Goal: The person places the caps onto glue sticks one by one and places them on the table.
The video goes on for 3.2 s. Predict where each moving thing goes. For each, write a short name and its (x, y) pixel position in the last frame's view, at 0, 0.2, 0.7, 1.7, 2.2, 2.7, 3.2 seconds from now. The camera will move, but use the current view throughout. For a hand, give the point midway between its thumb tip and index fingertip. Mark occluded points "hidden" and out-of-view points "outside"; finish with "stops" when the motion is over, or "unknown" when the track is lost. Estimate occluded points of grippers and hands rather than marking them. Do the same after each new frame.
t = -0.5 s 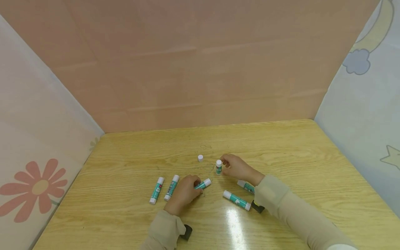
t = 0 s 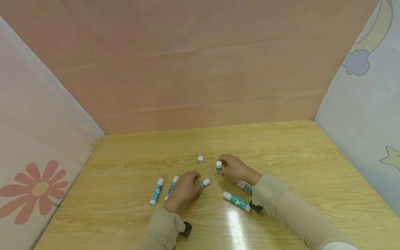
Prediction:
green and white glue stick: (201, 185) (201, 184) (196, 182) (197, 176) stops
left hand: (205, 184) (205, 180) (204, 169) (205, 162) (208, 163) stops

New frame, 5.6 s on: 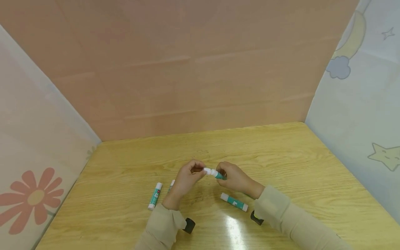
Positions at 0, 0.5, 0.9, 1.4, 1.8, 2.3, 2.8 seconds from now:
green and white glue stick: (219, 175) (217, 178) (218, 179) (215, 180) (215, 181) (226, 171) (238, 172)
white glue stick cap: (208, 171) (208, 175) (212, 176) (208, 177) (208, 178) (220, 168) (233, 168)
left hand: (209, 171) (211, 175) (214, 175) (212, 178) (212, 178) (210, 179) (207, 181)
right hand: (220, 180) (218, 183) (220, 184) (216, 185) (217, 186) (229, 178) (243, 176)

